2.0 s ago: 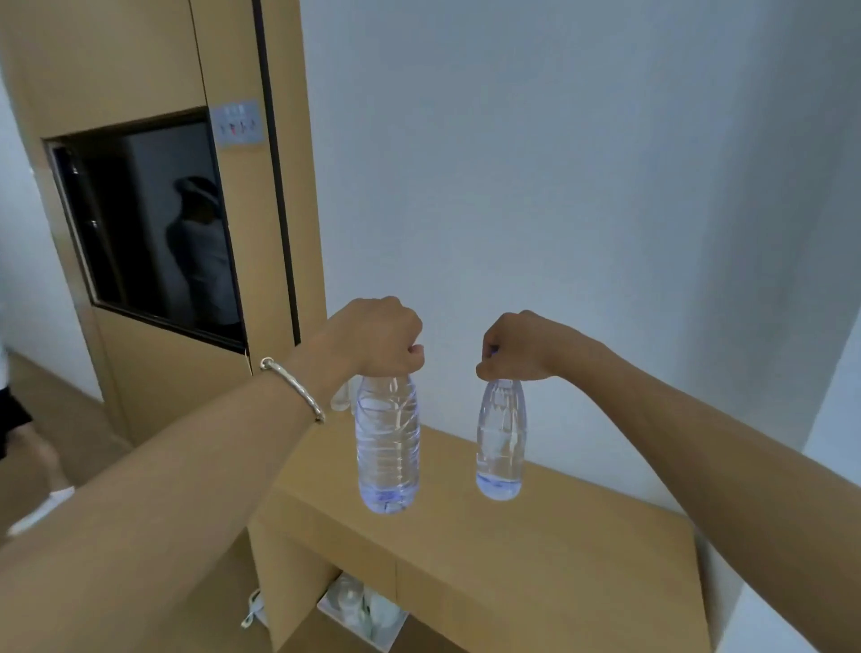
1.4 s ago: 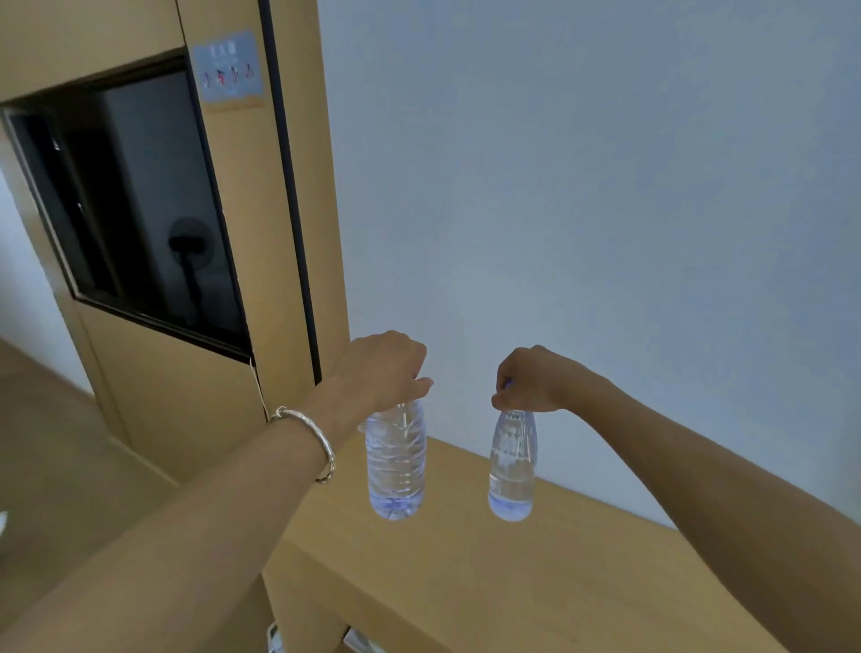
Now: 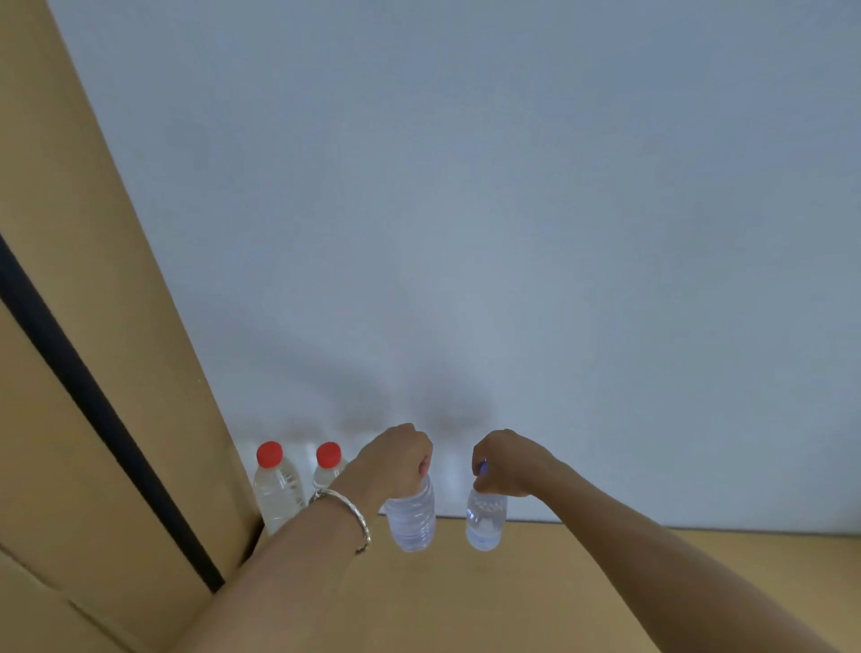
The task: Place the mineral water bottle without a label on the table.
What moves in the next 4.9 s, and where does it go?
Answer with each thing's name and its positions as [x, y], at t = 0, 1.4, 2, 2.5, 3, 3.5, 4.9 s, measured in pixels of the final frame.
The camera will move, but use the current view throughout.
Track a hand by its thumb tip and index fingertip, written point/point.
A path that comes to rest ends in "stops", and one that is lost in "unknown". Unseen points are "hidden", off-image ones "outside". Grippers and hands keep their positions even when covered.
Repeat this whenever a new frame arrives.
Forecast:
ribbed clear water bottle with blue cap: [410, 512] [385, 506] [385, 509] hidden hidden hidden hidden
small tapered water bottle with blue cap: [486, 512] [457, 520] [457, 523] [457, 523] hidden hidden hidden
left hand: [411, 461]/[420, 475] [425, 450]/[428, 439] [473, 415]/[480, 403] [711, 438]/[723, 405] unknown
right hand: [484, 478]/[477, 476] [442, 482]/[447, 467] [473, 446]/[480, 430] [711, 497]/[702, 466] unknown

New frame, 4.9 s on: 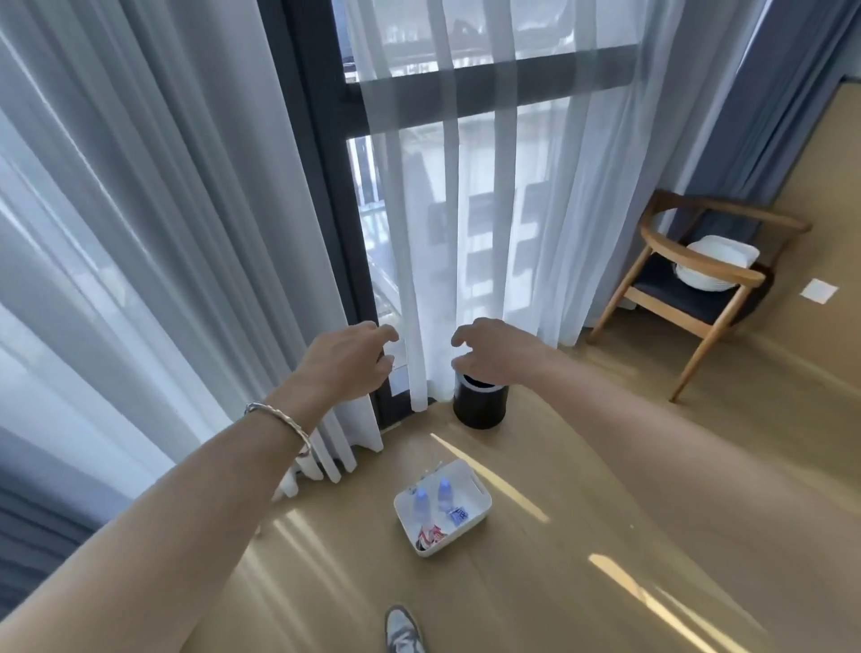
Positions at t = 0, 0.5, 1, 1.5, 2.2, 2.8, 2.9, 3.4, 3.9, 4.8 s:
small tapered water bottle with blue cap: [421, 505] [421, 505] [421, 505] [421, 505] [421, 505] [421, 505] [421, 505] [423, 498] [394, 397] [347, 90]
small tapered water bottle with blue cap: [445, 494] [445, 494] [445, 494] [445, 494] [445, 494] [445, 494] [445, 494] [443, 486] [415, 390] [409, 101]
left hand: [395, 347]/[400, 327] [411, 269]/[420, 258] [367, 286]/[371, 277] [394, 347]/[392, 344] [399, 436]/[393, 428] [423, 492]/[414, 480] [426, 493]/[417, 481] [424, 490]/[419, 486] [392, 386]/[390, 384] [347, 34]/[343, 30]
right hand: [455, 353]/[451, 335] [444, 282]/[445, 272] [409, 277]/[404, 272] [428, 344]/[426, 349] [427, 430]/[426, 426] [439, 482]/[440, 475] [441, 488]/[441, 479] [444, 478]/[442, 474] [415, 380]/[413, 376] [389, 60]/[400, 59]

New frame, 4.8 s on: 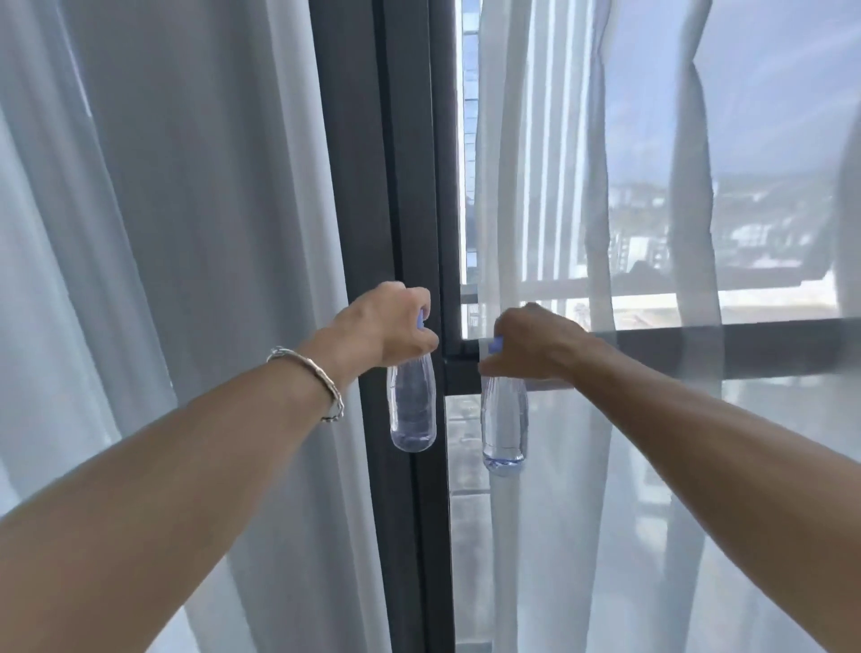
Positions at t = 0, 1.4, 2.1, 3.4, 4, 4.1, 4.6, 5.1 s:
small tapered water bottle with blue cap: [412, 390] [310, 451] hidden hidden hidden hidden hidden hidden
small tapered water bottle with blue cap: [504, 412] [466, 449] outside hidden hidden hidden hidden hidden
left hand: [424, 329]/[422, 323] [313, 349]/[304, 355] unknown
right hand: [481, 359]/[501, 358] [439, 378]/[462, 368] outside unknown

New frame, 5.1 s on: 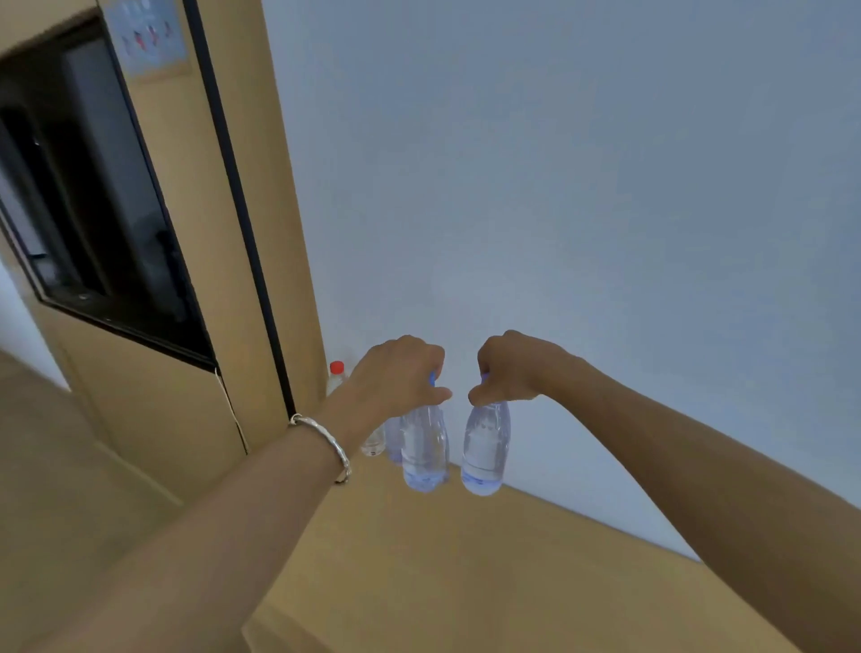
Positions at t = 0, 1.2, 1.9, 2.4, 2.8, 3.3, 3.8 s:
small tapered water bottle with blue cap: [434, 456] [434, 456] [434, 456] [434, 456] [430, 441] [421, 431] [417, 426]
small tapered water bottle with blue cap: [424, 439] [473, 438] [462, 457] stops
small tapered water bottle with blue cap: [486, 442] [495, 445] [487, 458] stops
left hand: [451, 383]/[431, 372] [494, 407]/[490, 399] [474, 433]/[472, 425] [473, 447]/[477, 430] [431, 427]/[443, 422] [433, 420]/[430, 414] [448, 385]/[457, 379]
right hand: [474, 398]/[493, 392] [499, 426]/[516, 427] [485, 447]/[499, 442] [490, 443]/[501, 438] [463, 431]/[474, 427] [466, 432]/[473, 425] [467, 415]/[482, 405]

